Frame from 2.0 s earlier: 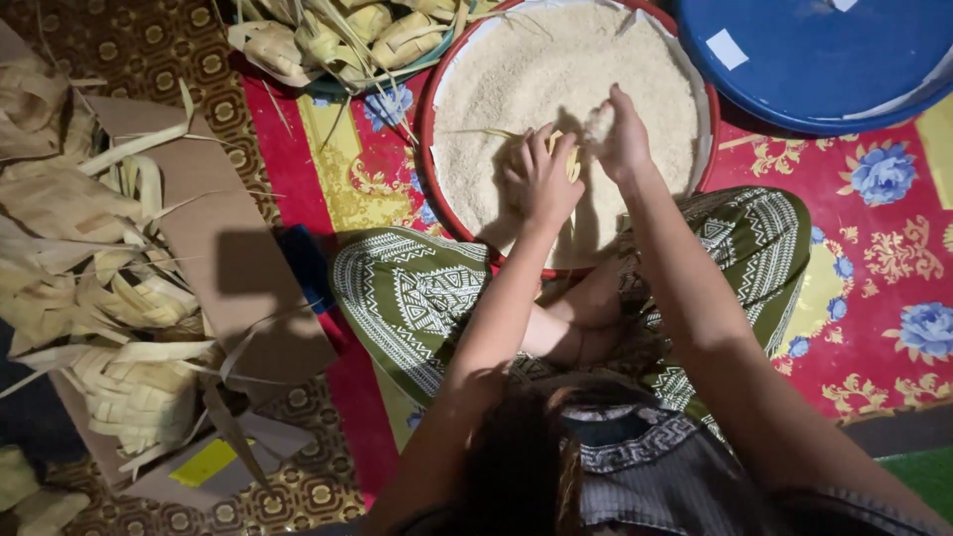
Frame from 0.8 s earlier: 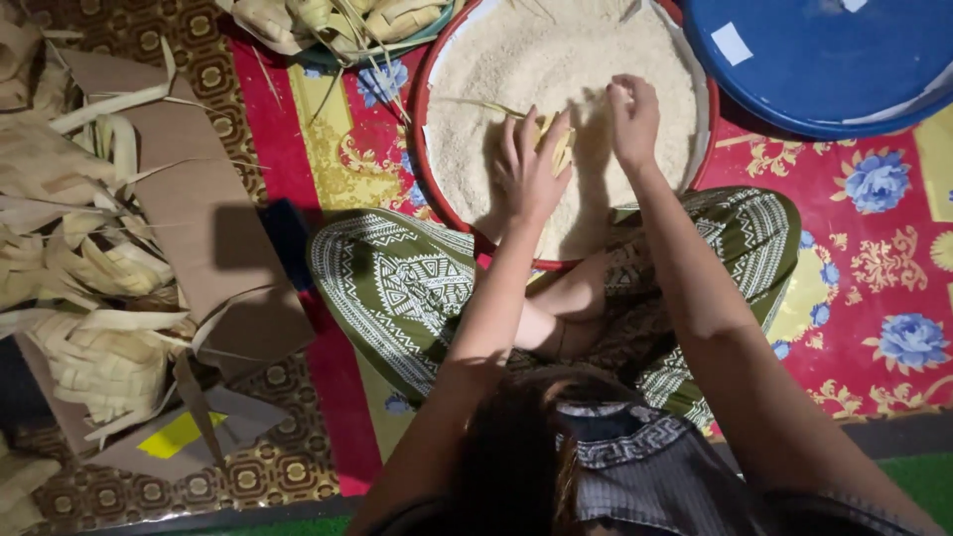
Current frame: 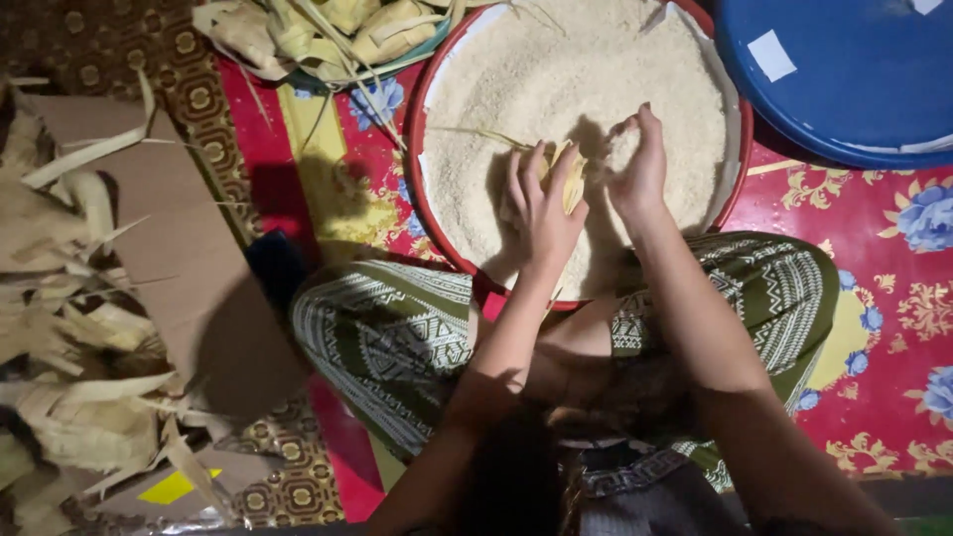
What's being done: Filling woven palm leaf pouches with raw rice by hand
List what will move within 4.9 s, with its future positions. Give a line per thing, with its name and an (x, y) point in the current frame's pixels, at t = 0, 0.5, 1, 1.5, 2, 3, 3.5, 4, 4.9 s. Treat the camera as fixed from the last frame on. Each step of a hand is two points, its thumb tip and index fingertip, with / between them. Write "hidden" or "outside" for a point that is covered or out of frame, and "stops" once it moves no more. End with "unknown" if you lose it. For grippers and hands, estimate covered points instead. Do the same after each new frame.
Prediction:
right hand: (650, 100)/(632, 133) (582, 132)/(591, 112) (632, 99)/(606, 111) (608, 154)/(621, 150) (602, 128)/(601, 123) (561, 167)/(572, 165) (649, 103)/(651, 106) (909, 130)/(892, 111) (572, 170)/(576, 165)

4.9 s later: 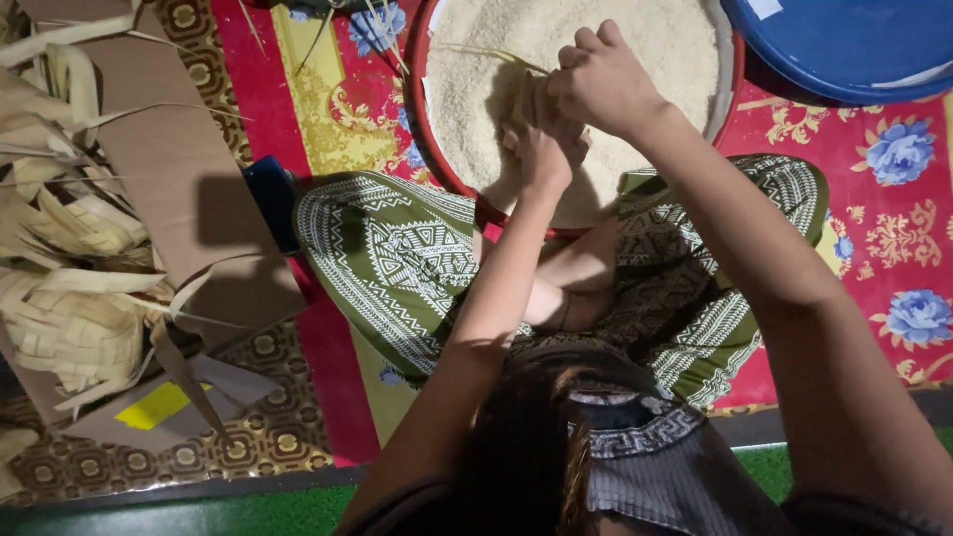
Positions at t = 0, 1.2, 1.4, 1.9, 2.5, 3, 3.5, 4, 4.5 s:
left hand: (580, 138)/(564, 86) (583, 141)/(594, 85) (582, 145)/(591, 83) (558, 95)/(557, 60) (581, 143)/(554, 89) (567, 147)/(578, 108) (556, 130)/(553, 87) (562, 134)/(563, 95) (575, 151)/(574, 97)
right hand: (565, 96)/(569, 91) (779, 54)/(774, 50) (871, 104)/(874, 93) (719, 59)/(733, 41) (605, 123)/(610, 120) (600, 130)/(611, 110) (597, 133)/(608, 116) (597, 132)/(608, 115) (587, 105)/(591, 119)

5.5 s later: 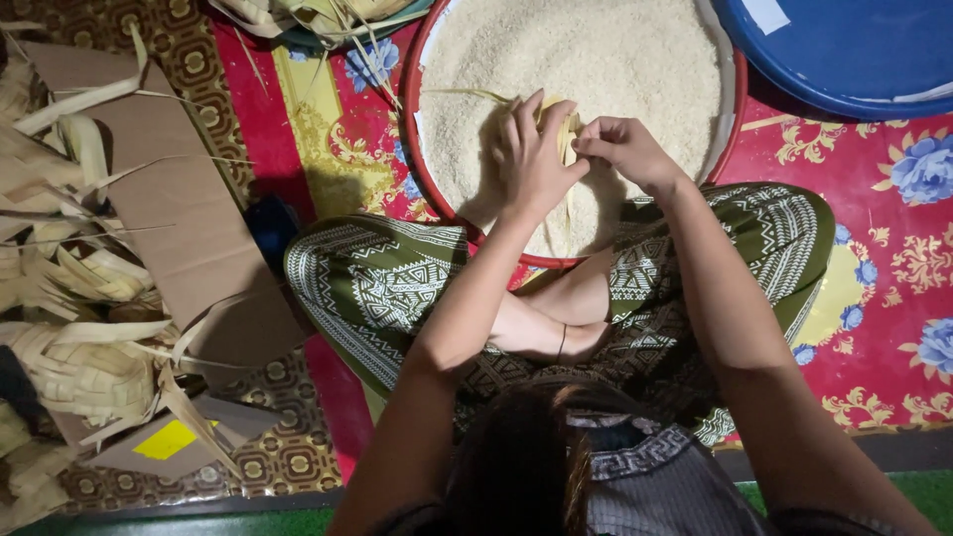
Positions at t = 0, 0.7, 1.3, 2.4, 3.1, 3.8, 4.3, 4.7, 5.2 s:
right hand: (580, 149)/(579, 151) (579, 122)/(593, 78) (647, 64)/(631, 84) (635, 77)/(624, 87) (632, 88)/(612, 101) (593, 99)/(597, 115) (619, 60)/(621, 58) (613, 130)/(639, 144) (641, 61)/(601, 65)

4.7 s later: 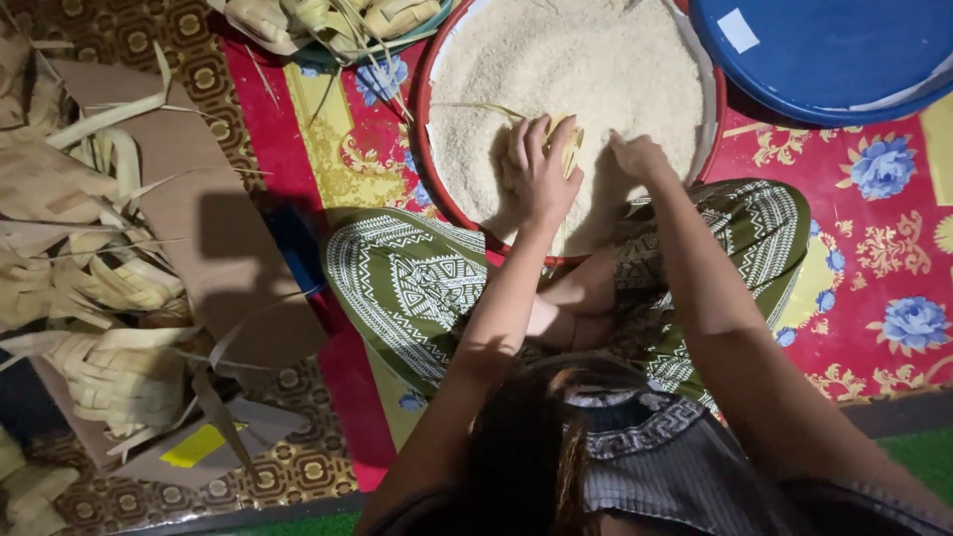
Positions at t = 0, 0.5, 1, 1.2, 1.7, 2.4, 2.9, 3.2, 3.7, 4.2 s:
right hand: (606, 140)/(631, 153) (635, 73)/(597, 78) (632, 97)/(617, 106) (646, 90)/(621, 98) (580, 109)/(593, 94) (605, 98)/(599, 100) (614, 67)/(605, 62) (579, 114)/(589, 99) (625, 53)/(615, 85) (613, 100)/(604, 119)

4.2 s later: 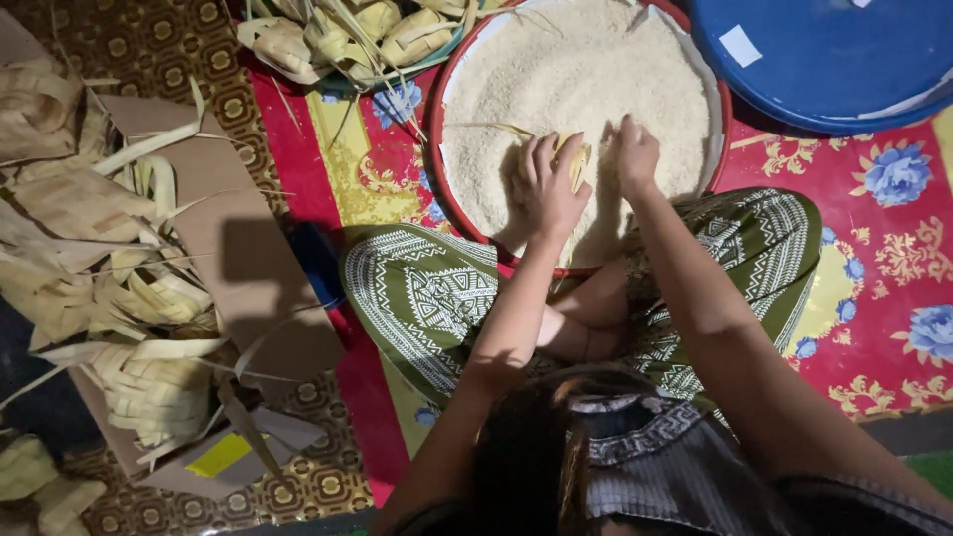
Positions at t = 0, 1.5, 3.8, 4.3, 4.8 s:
woven palm leaf pouch: (558, 165) (556, 168) (527, 140) (526, 141) (525, 161)
left hand: (584, 183)/(582, 139) (582, 187)/(579, 140) (547, 149)/(527, 107) (542, 154)/(525, 110) (546, 169)/(537, 135)

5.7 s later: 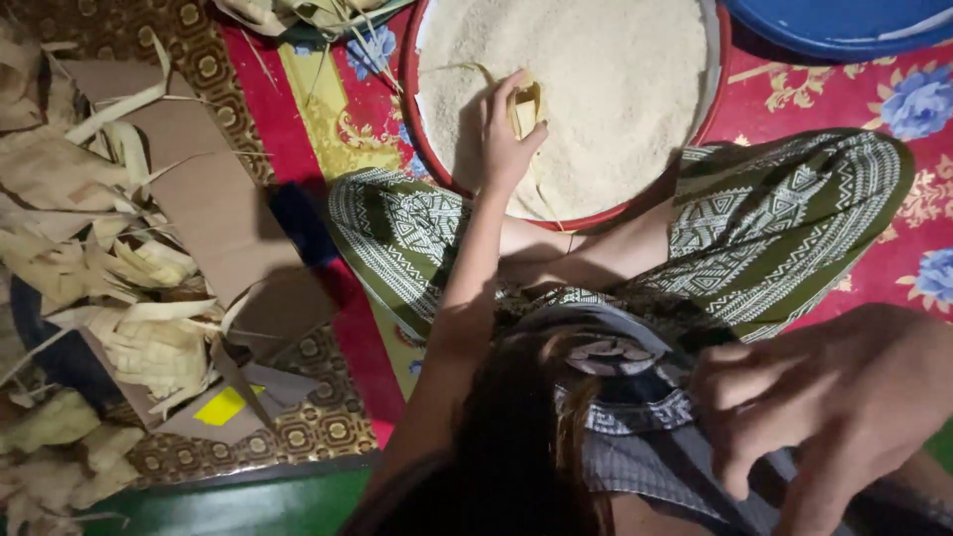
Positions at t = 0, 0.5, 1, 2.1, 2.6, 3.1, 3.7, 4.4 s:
woven palm leaf pouch: (521, 112) (523, 123) (531, 129) (537, 130) stops
left hand: (542, 130)/(521, 75) (544, 141)/(524, 89) (547, 145)/(530, 93) (552, 145)/(535, 93) (566, 151)/(545, 100) (579, 163)/(548, 98) (577, 142)/(566, 108) (560, 148)/(557, 104)
right hand: (797, 518)/(801, 532) (758, 525)/(789, 521) (868, 507)/(772, 527) unknown

